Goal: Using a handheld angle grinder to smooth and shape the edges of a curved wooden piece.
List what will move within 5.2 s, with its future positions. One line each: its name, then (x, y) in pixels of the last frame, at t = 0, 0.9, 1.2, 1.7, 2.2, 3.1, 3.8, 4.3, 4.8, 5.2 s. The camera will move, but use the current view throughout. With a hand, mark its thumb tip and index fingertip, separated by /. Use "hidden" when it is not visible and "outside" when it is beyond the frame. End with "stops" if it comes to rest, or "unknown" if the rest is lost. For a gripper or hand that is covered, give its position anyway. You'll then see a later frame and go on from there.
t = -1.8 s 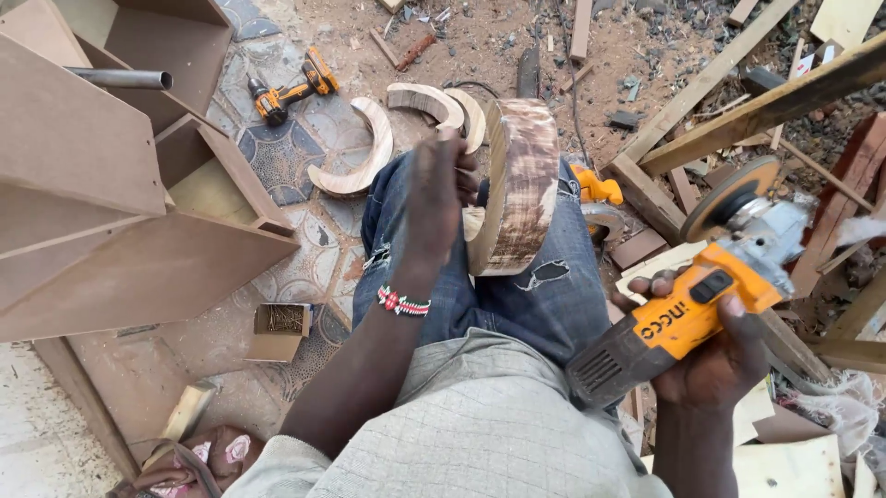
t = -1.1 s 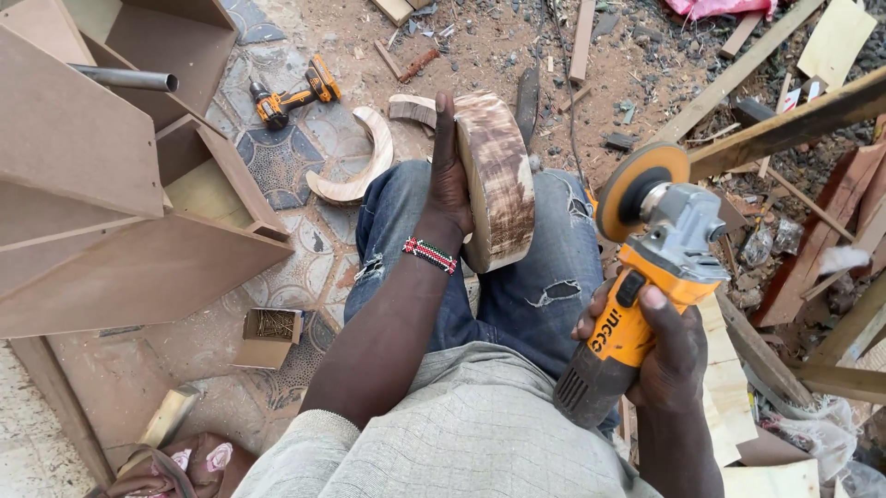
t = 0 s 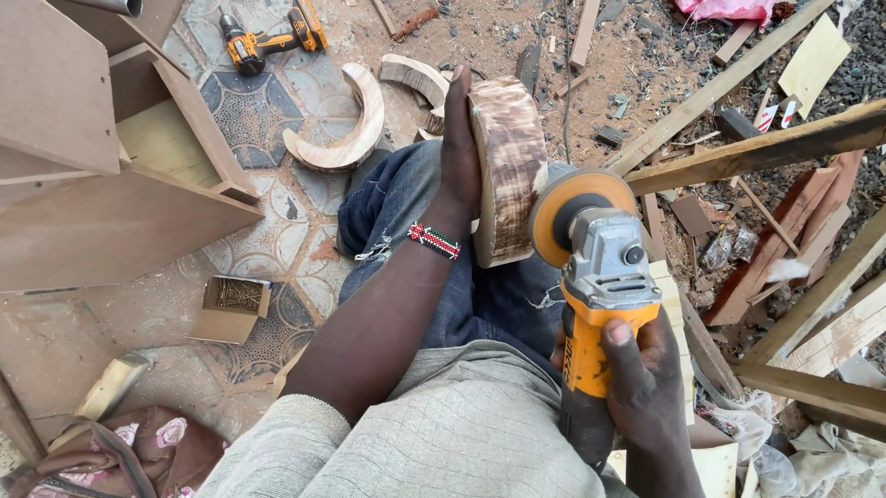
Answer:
orange angle grinder: (606, 307) (603, 305) (609, 304) (610, 307) (598, 315) (605, 309) (619, 303) (618, 308) (623, 320) (622, 319)
large curved wooden piece: (509, 169) (513, 179) (517, 183) (528, 185) (529, 177) (530, 175) (535, 201) (533, 209) stops
left hand: (482, 109)/(466, 67) (507, 133)/(482, 83) (515, 145)/(484, 90) (529, 151)/(504, 99) (525, 152)/(508, 101) (531, 163)/(514, 114) (535, 176)/(533, 125) (539, 179)/(532, 130) (544, 182)/(544, 139) (549, 196)/(541, 151)
right hand: (612, 321)/(589, 288) (617, 317)/(591, 283) (624, 319)/(593, 281) (625, 322)/(596, 279) (605, 333)/(594, 286) (625, 325)/(593, 283) (652, 322)/(598, 285) (648, 329)/(606, 281) (658, 338)/(600, 295) (651, 340)/(597, 302)

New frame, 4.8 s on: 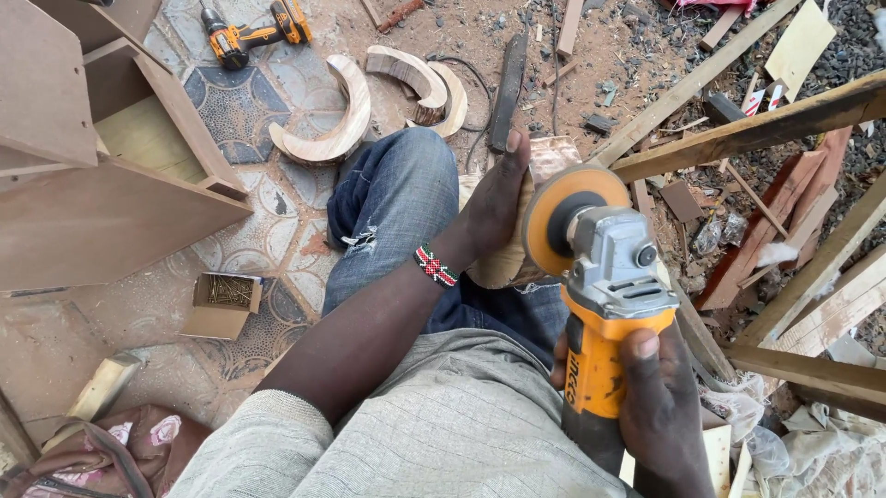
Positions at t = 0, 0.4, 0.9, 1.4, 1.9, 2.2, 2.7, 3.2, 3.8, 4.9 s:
orange angle grinder: (613, 313) (613, 312) (628, 297) (646, 293) (646, 301) (630, 311) (614, 314) (597, 320) (646, 307) (602, 341)
large curved wooden piece: (523, 208) (523, 209) (534, 214) (545, 216) (543, 205) (531, 195) (526, 194) (530, 173) (530, 197) (507, 188)
left hand: (533, 176)/(533, 133) (539, 191)/(530, 145) (529, 172)/(524, 127) (528, 178)/(517, 133) (519, 161)/(507, 115) (508, 151)/(493, 107) (514, 149)/(500, 104) (509, 141)/(499, 95) (495, 133)/(512, 115) (469, 120)/(519, 125)
right hand: (648, 329)/(591, 289) (642, 332)/(588, 295) (666, 313)/(613, 271) (696, 308)/(627, 272) (686, 319)/(623, 282) (662, 323)/(618, 287) (635, 329)/(603, 291) (616, 335)/(588, 295) (678, 323)/(629, 283) (623, 341)/(577, 316)

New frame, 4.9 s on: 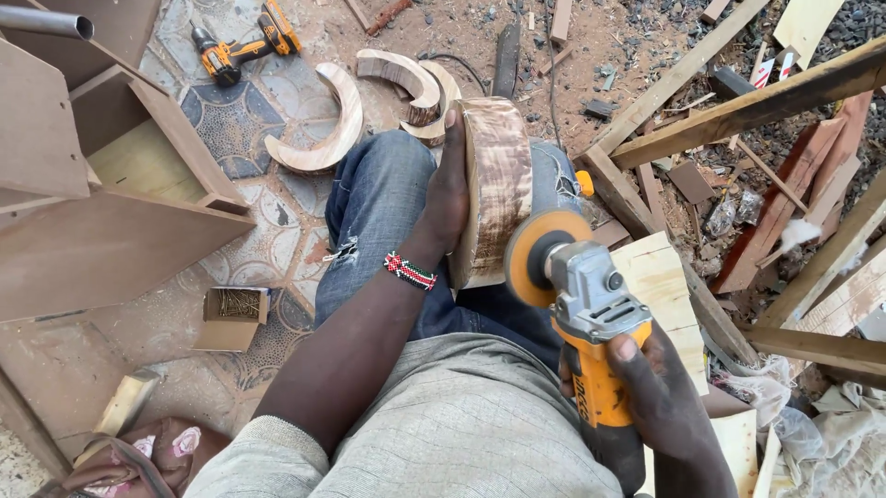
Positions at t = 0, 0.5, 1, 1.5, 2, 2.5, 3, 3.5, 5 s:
orange angle grinder: (598, 339) (604, 327) (591, 340) (588, 345) (585, 343) (583, 333) (576, 324) (635, 334) (582, 271)
large curved wooden piece: (496, 188) (520, 180) (505, 174) (522, 180) (516, 178) (516, 176) (522, 170) (481, 165) (480, 162)
left hand: (450, 123)/(505, 122) (476, 143)/(490, 123) (456, 121)/(509, 126) (477, 131)/(499, 120) (470, 131)/(487, 109) (473, 130)/(490, 113) (482, 143)/(491, 105) (407, 84)/(468, 85) (422, 110)/(468, 92)
right hand: (617, 339)/(574, 314) (616, 332)/(583, 303) (605, 339)/(574, 317) (602, 347)/(577, 314) (594, 347)/(564, 323) (587, 342)/(564, 310) (581, 333)/(560, 293) (678, 336)/(610, 311) (605, 263)/(565, 249)

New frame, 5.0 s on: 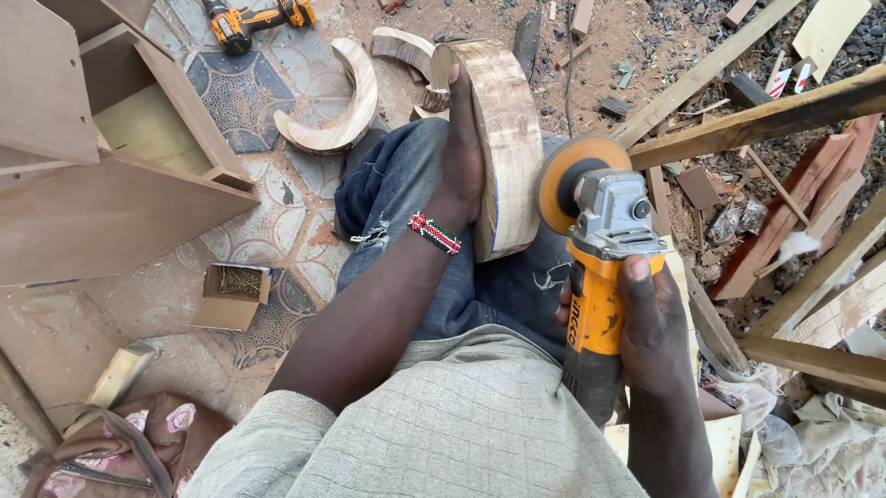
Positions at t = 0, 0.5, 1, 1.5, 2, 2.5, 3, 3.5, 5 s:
orange angle grinder: (609, 267) (600, 267) (582, 279) (573, 283) (582, 276) (603, 266) (578, 277) stops
left hand: (455, 86)/(498, 72) (464, 85)/(475, 69) (463, 85)/(470, 65) (459, 85)/(469, 65) (461, 88)/(521, 89) (466, 85)/(522, 87) (459, 86)/(512, 87) (449, 85)/(508, 79) (459, 85)/(514, 88)
right hand: (638, 261)/(590, 243) (627, 263)/(592, 236) (593, 275)/(572, 252) (583, 279)/(570, 257) (601, 274)/(572, 246) (635, 262)/(588, 247) (595, 274)/(569, 255) stops

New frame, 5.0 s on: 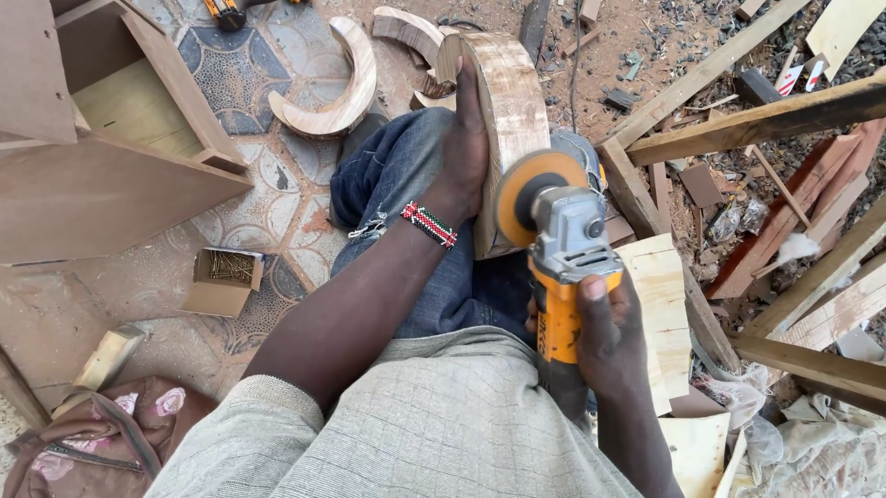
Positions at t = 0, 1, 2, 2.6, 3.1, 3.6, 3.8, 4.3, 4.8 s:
orange angle grinder: (570, 281) (592, 280) (578, 289) (573, 291) (564, 293) (576, 286) (572, 289) (645, 295) (660, 322)
large curved wooden piece: (511, 131) (529, 134) (515, 134) (516, 133) (512, 132) (507, 135) (511, 136) (503, 147) (516, 153)
left hand: (460, 76)/(517, 81) (508, 118)/(490, 68) (468, 88)/(472, 64) (472, 81)/(488, 76) (465, 78)/(524, 86) (456, 74)/(513, 77) (463, 73)/(482, 69) (440, 65)/(503, 68) (470, 68)/(514, 73)
right hand: (591, 277)/(561, 254) (625, 284)/(570, 260) (607, 286)/(564, 260) (595, 289)/(565, 266) (580, 292)/(557, 266) (599, 283)/(563, 263) (590, 287)/(564, 261) (687, 303)/(622, 269) (650, 344)/(640, 289)

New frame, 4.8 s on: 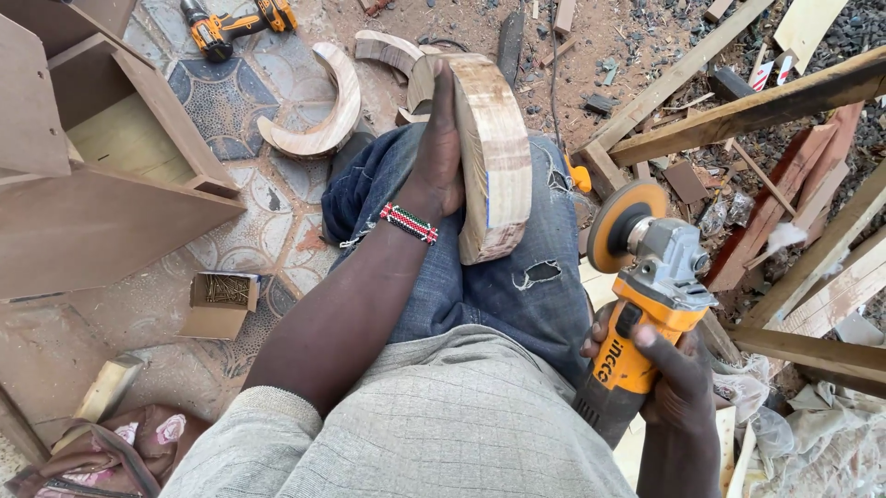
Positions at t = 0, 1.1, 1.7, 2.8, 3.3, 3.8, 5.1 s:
orange angle grinder: (651, 313) (681, 347) (685, 355) (708, 356) (670, 317) (651, 286) (628, 283)
large curved wooden piece: (496, 156) (501, 179) (535, 232) (571, 201) (559, 231) (551, 207) (553, 213)
left hand: (439, 78)/(490, 79) (540, 91)/(532, 135) (536, 147)/(533, 217) (505, 166)/(508, 179) (521, 171)/(524, 204) (511, 159)/(485, 194) (520, 157)/(530, 184)
right hand: (641, 335)/(630, 282) (685, 373)/(670, 320) (689, 382)/(677, 327) (717, 361)/(693, 325) (673, 315)/(654, 292) (673, 267)/(644, 244) (661, 284)/(600, 285)

